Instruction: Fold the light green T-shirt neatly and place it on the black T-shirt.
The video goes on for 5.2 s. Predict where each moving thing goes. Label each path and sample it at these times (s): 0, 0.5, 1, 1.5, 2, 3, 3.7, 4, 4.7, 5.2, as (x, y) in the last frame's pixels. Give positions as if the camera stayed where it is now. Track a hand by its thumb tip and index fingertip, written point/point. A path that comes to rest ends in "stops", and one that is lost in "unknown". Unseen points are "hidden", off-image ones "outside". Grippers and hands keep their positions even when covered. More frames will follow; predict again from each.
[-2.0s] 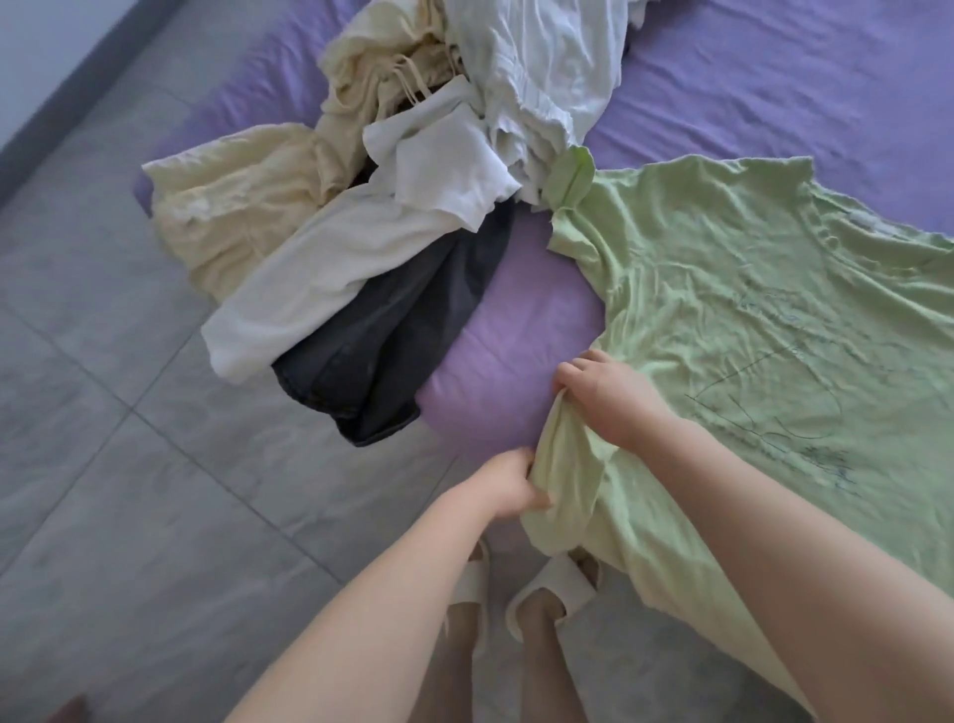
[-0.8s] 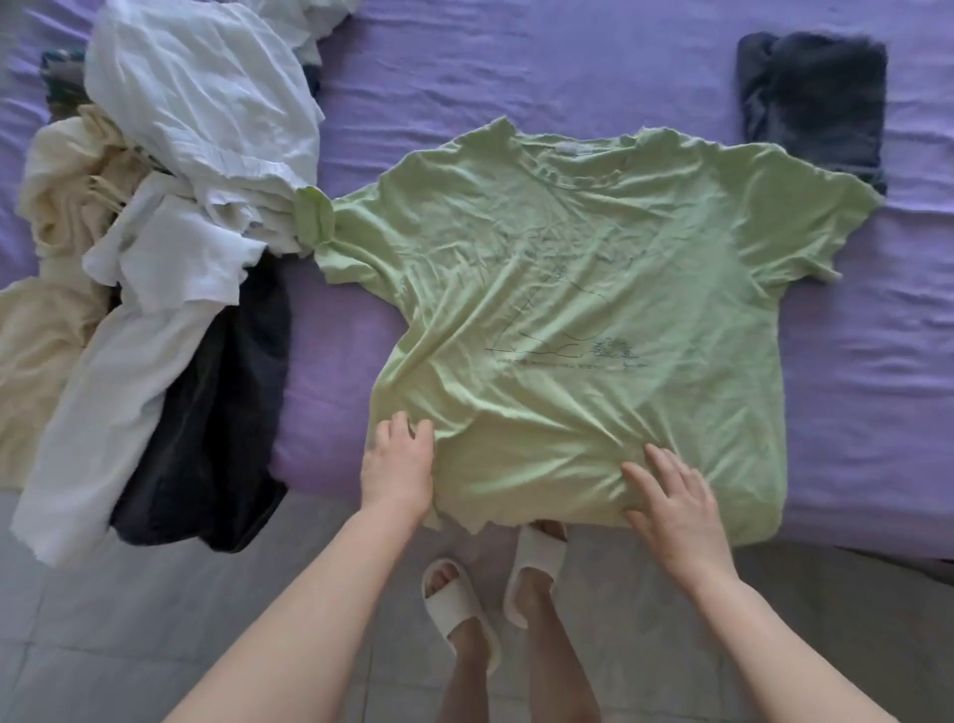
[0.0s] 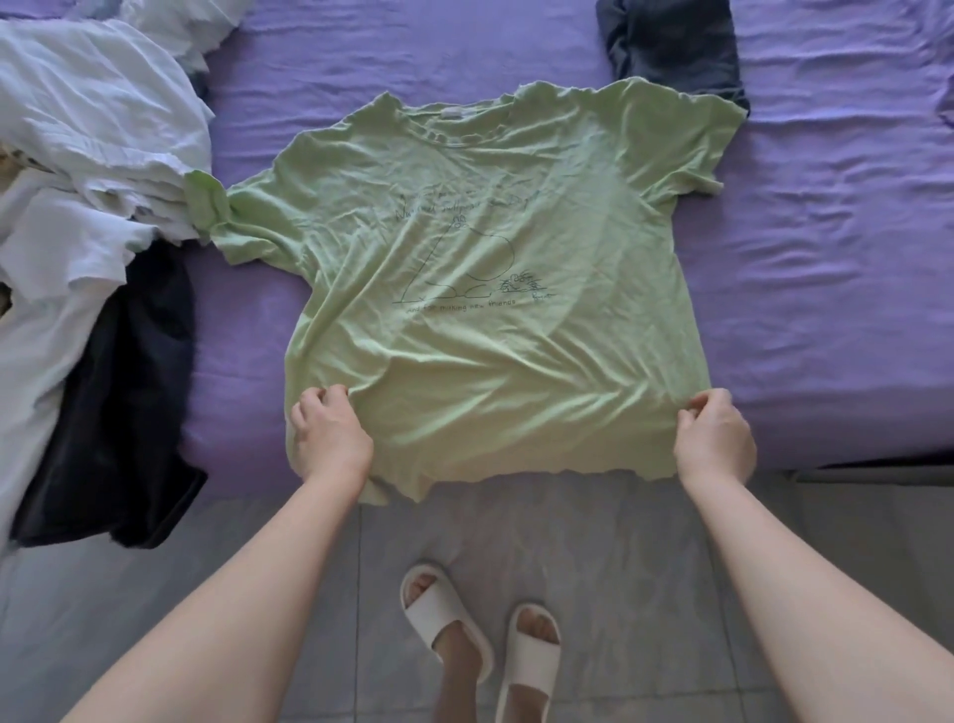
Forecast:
light green T-shirt: (484, 283) (492, 287) (496, 285) (492, 288) (493, 291) (505, 272) (541, 244) (578, 231) (516, 223) (533, 244)
left hand: (338, 424)/(340, 391) (336, 420)/(333, 388) (393, 424)/(397, 361) (476, 408)/(487, 347) (621, 413)/(652, 367) (527, 228)/(517, 184) (596, 132)/(587, 95) (649, 104)/(661, 96) (632, 89)/(598, 110) (637, 128)/(616, 87)
right hand: (689, 410)/(701, 407) (740, 413)/(748, 410) (725, 400)/(709, 382) (714, 372)/(701, 359) (722, 410)/(711, 358) (567, 218)/(571, 183) (628, 184)/(620, 159) (690, 169)/(734, 137) (585, 212)/(568, 169) (603, 236)/(597, 206)

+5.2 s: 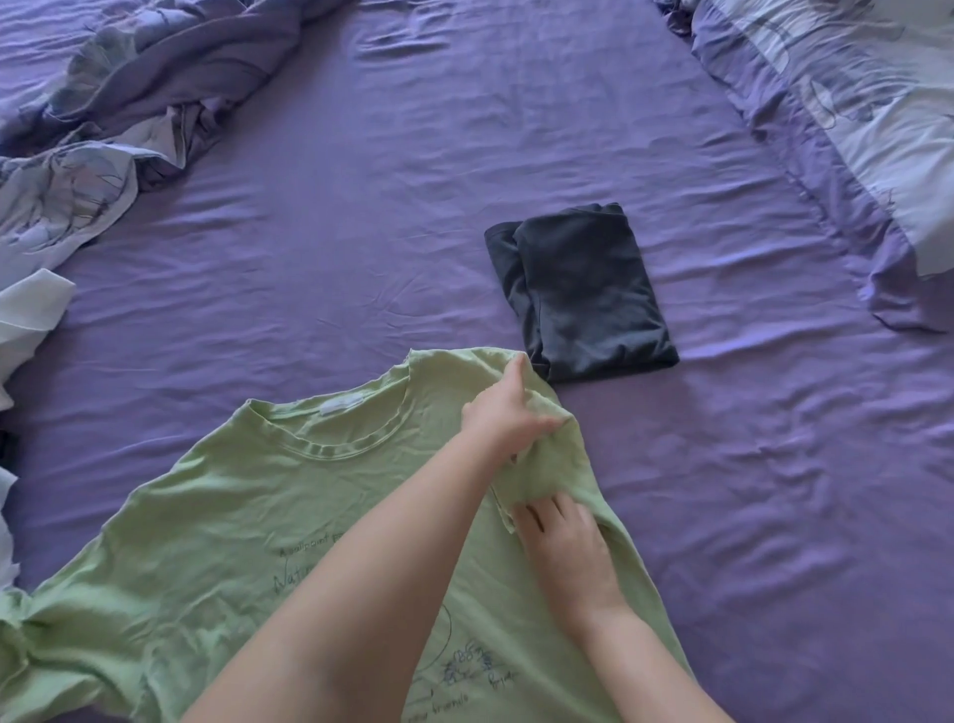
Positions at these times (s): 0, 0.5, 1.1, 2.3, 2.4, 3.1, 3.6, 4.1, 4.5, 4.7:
light green T-shirt: (455, 611) (438, 608) (415, 627) (294, 689) (282, 696) (305, 680) (380, 596) (389, 606) (403, 654) (404, 655)
left hand: (556, 414)/(522, 351) (510, 411)/(530, 381) (468, 463)/(460, 413) (98, 565)/(112, 551) (103, 578)/(116, 551) (155, 634)/(140, 590) (199, 605)/(185, 521) (256, 612)/(232, 516) (293, 696)/(314, 622) outside
right hand: (542, 560)/(527, 531) (531, 570)/(528, 518) (491, 556)/(504, 493) (137, 543)/(100, 493) (143, 526)/(89, 506) (157, 526)/(101, 500) (251, 574)/(221, 526) (276, 621)/(276, 577) outside/(341, 665) outside

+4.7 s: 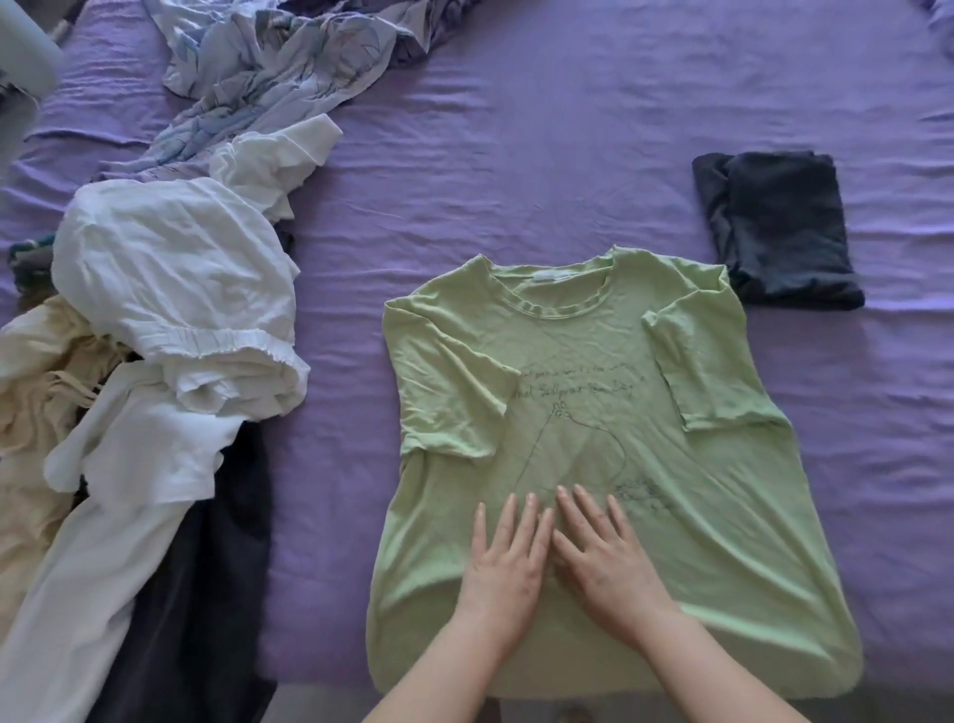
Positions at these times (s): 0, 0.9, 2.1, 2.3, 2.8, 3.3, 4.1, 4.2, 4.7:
light green T-shirt: (589, 470) (599, 503) (597, 511) (598, 519) (617, 531) (606, 493) (599, 466) (596, 462) (605, 455)
left hand: (534, 578)/(539, 551) (582, 680)/(598, 660) (543, 689)/(544, 682) (538, 707)/(533, 691) (578, 650)/(533, 593) (564, 621)/(557, 549) (535, 579)/(507, 517) (489, 597)/(496, 516) (464, 516)/(482, 510)
right hand: (564, 571)/(557, 530) (639, 667)/(627, 646) (624, 688)/(630, 686) (649, 716)/(648, 697) (671, 654)/(699, 593) (697, 612)/(669, 554) (692, 503)/(695, 481) (686, 537)/(690, 486) (759, 476)/(736, 469)

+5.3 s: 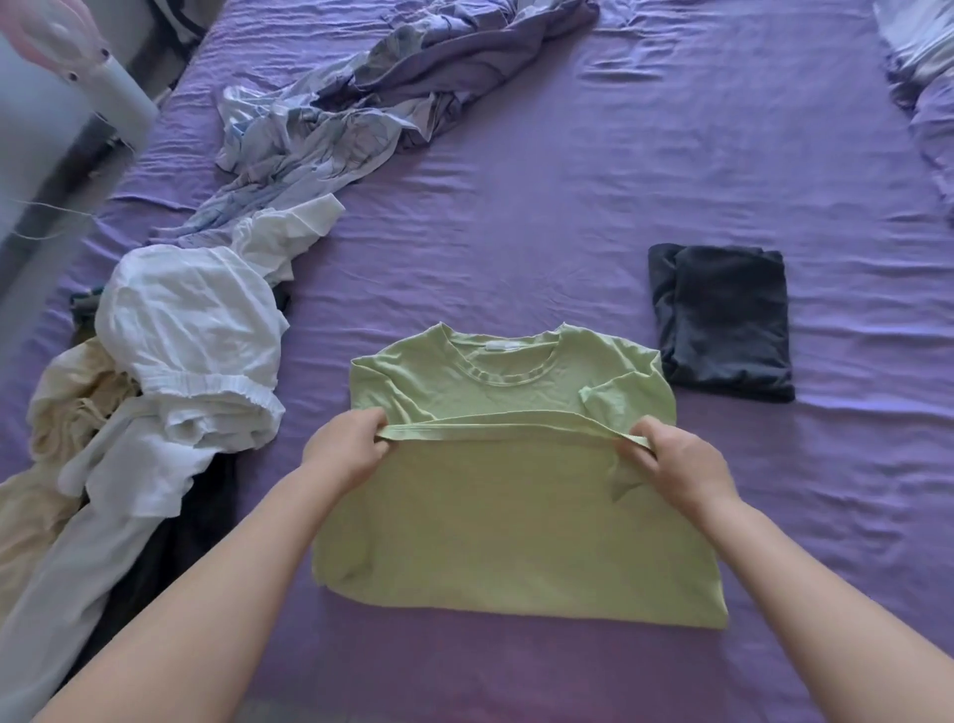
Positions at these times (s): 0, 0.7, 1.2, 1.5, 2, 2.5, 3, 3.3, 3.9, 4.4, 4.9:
light green T-shirt: (514, 492) (500, 441) (500, 452) (505, 442) (488, 424) (554, 436) (504, 424) (536, 425) (544, 417) (520, 439) (518, 413)
left hand: (385, 432)/(381, 432) (399, 345)/(405, 325) (489, 390)/(500, 385) (503, 386)/(507, 335) (574, 381)/(579, 353) (566, 346)/(581, 324) (588, 356)/(583, 318) (507, 386)/(489, 378) (427, 383)/(420, 347) (383, 388)/(369, 332) (371, 466)/(336, 424)
right hand: (614, 435)/(636, 437) (594, 366)/(594, 336) (514, 390)/(520, 379) (534, 356)/(536, 342) (614, 383)/(621, 381) (663, 349)/(667, 348) (613, 370)/(599, 357) (598, 348)/(612, 356) (454, 405)/(459, 361) (362, 533)/(368, 490) (357, 397)/(330, 391)

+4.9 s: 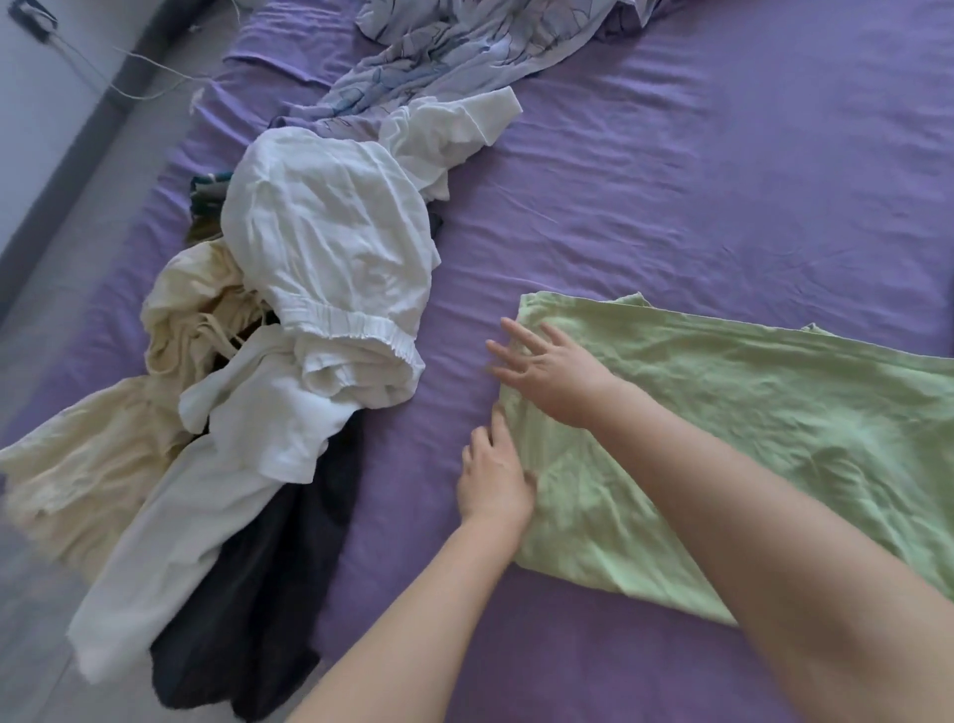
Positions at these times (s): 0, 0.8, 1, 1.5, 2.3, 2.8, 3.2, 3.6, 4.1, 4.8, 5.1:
light green T-shirt: (760, 455) (857, 504) (876, 483) (899, 502) (856, 488) (875, 496) (854, 493) (869, 509) (825, 624) (807, 552) (775, 528)
left hand: (528, 465)/(489, 404) (816, 535)/(821, 446) (948, 583)/outside outside (780, 653)/(788, 610) (778, 655)/(779, 628) (723, 637)/(755, 621) (689, 615)/(757, 601) (674, 660)/(712, 654) (751, 508)/(774, 474) (770, 547)/(749, 476)
right hand: (522, 376)/(484, 359) (869, 387)/(851, 391) outside outside (930, 677)/(947, 620) outside (945, 668)/(918, 634) outside/(885, 618) outside (893, 544)/(907, 513) (800, 545)/(794, 501)

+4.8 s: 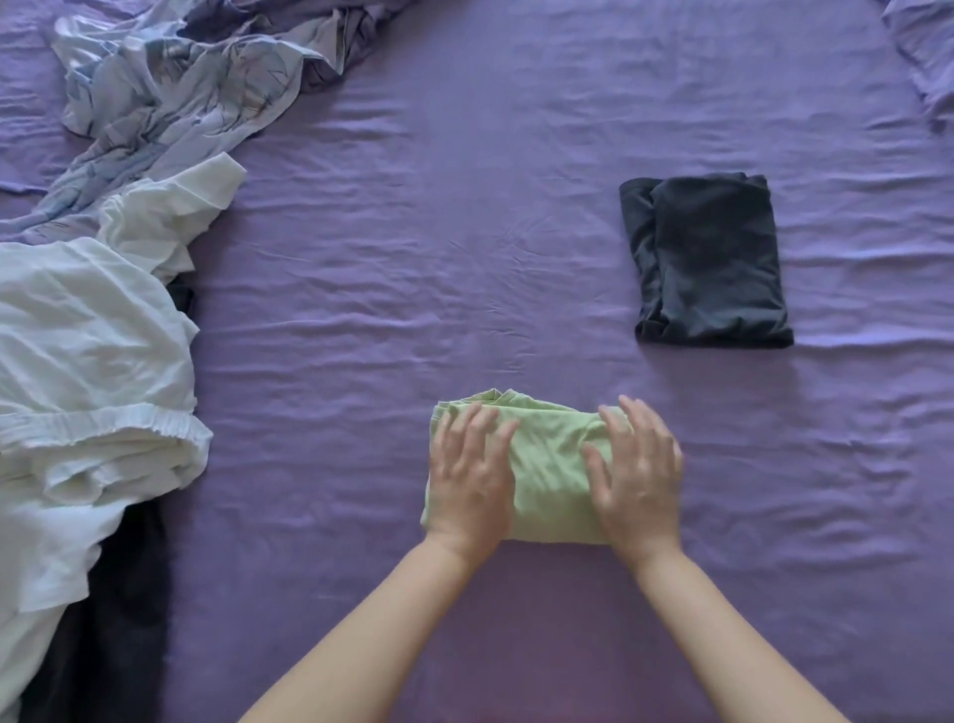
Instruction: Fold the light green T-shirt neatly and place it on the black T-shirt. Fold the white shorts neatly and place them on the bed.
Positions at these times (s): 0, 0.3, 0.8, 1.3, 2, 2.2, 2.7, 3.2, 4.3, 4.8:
light green T-shirt: (544, 471) (540, 468) (533, 471) (553, 422) (692, 296) (681, 292) (668, 295) (676, 288) (718, 247) (718, 247)
left hand: (495, 452)/(507, 418) (535, 477)/(518, 424) (483, 440)/(454, 400) (509, 371)/(491, 333) (737, 290)/(645, 255) (735, 298)/(699, 278) (719, 337)/(700, 292) (679, 350)/(659, 315) (181, 640)/(165, 606) outside
right hand: (594, 440)/(605, 411) (554, 467)/(559, 431) (579, 456)/(625, 407) (643, 397)/(654, 338) (776, 161)/(735, 107) (743, 166)/(702, 122) (700, 265)/(697, 227) (682, 315)/(685, 281) (269, 616)/(320, 561) outside/(30, 583)

